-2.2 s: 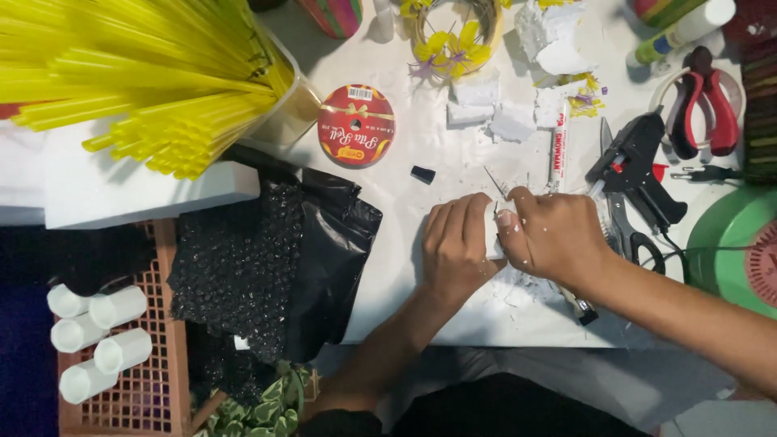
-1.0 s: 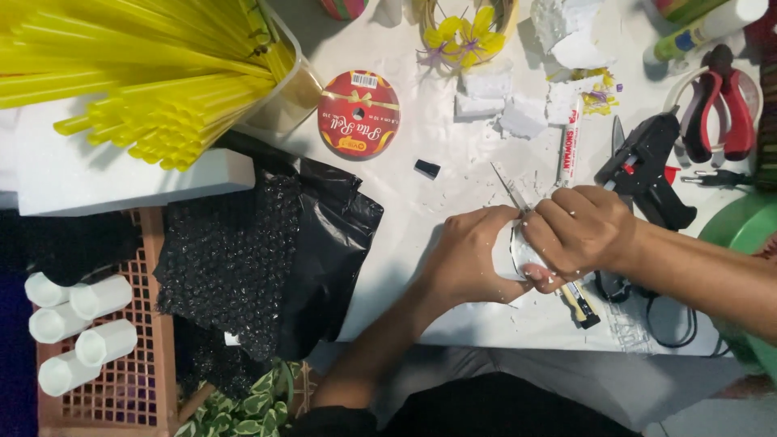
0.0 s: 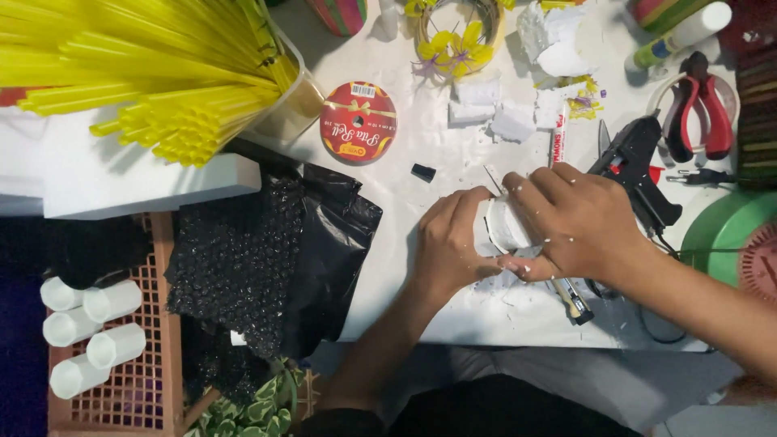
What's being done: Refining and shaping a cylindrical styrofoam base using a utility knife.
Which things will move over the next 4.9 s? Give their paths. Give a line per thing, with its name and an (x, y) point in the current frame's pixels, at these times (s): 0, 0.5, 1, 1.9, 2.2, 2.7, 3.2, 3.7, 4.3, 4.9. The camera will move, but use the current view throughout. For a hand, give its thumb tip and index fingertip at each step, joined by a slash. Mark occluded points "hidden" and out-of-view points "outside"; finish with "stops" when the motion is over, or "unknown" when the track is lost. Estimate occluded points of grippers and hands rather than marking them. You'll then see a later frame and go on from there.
small white plastic cup: (482, 231) (494, 222) (498, 235) (488, 250) (500, 251) (505, 252) (485, 232) (512, 257) (508, 224) (499, 217)
white styrofoam cylinder: (506, 225) hidden hidden (514, 255) (521, 250) (521, 247) (513, 228) (530, 250) (533, 225) (524, 215)
left hand: (524, 269)/(489, 192) (486, 190)/(489, 188) (508, 215)/(494, 200) (520, 280)/(499, 239) (531, 275)/(510, 237) (538, 263)/(514, 224) (519, 247)/(502, 199) (538, 241)/(518, 224) (533, 200)/(523, 186) (543, 238)/(516, 181)
right hand: (499, 263)/(509, 183) (502, 197)/(516, 209) (511, 221)/(518, 224) (516, 280)/(512, 230) (527, 260)/(519, 230) (523, 249)/(519, 227) (567, 219)/(487, 170) (556, 211)/(472, 205) (567, 202)/(505, 150) (515, 231)/(523, 192)

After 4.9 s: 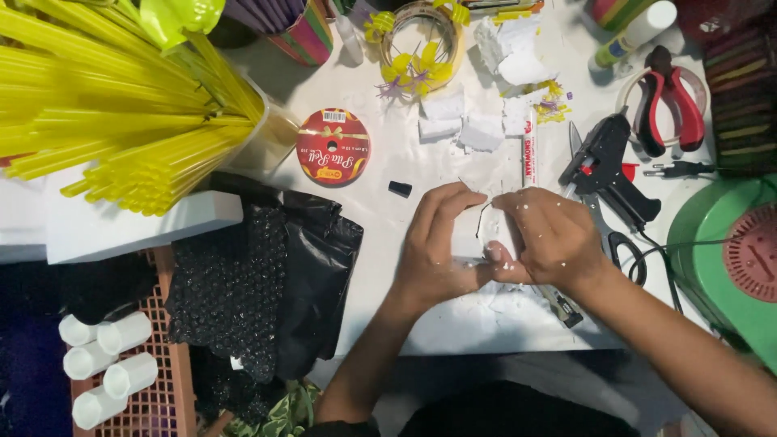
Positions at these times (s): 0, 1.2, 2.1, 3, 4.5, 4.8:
small white plastic cup: (467, 233) (429, 223) (431, 249) (432, 258) stops
white styrofoam cylinder: (495, 227) (446, 202) (458, 236) (456, 248) stops
yellow utility knife: (529, 263) (515, 240) (542, 259) (471, 295) (466, 295) (463, 289)
left hand: (512, 250)/(480, 196) (463, 235)/(422, 180) (458, 255)/(437, 218) (445, 265)/(435, 231) stops
right hand: (487, 245)/(493, 204) (522, 262)/(530, 237) (550, 299)/(551, 273) (488, 353)/(478, 299) (478, 356)/(470, 300) (476, 355)/(468, 296)

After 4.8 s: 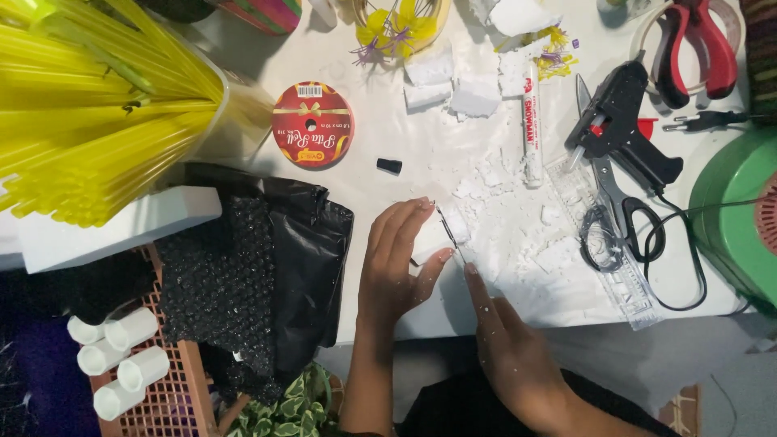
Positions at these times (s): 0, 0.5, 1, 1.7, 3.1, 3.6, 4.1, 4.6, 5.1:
right hand: (484, 333)/(472, 274) (481, 336)/(472, 274) (483, 345)/(473, 281) (482, 335)/(467, 273) (480, 322)/(461, 262) (476, 317)/(461, 258) (486, 332)/(466, 274) (485, 325)/(465, 271) (482, 323)/(459, 262)

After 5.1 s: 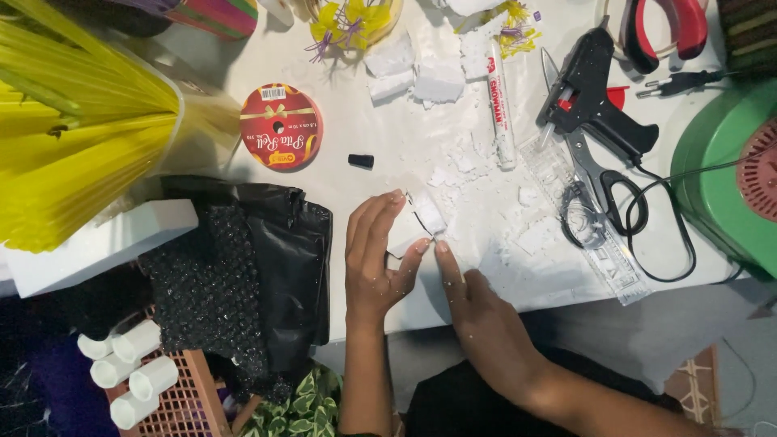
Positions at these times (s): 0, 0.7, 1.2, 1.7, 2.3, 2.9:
right hand: (471, 310)/(441, 251) (476, 311)/(447, 253) (479, 307)/(446, 257) (466, 309)/(442, 249) (481, 289)/(441, 247) (495, 304)/(450, 256)

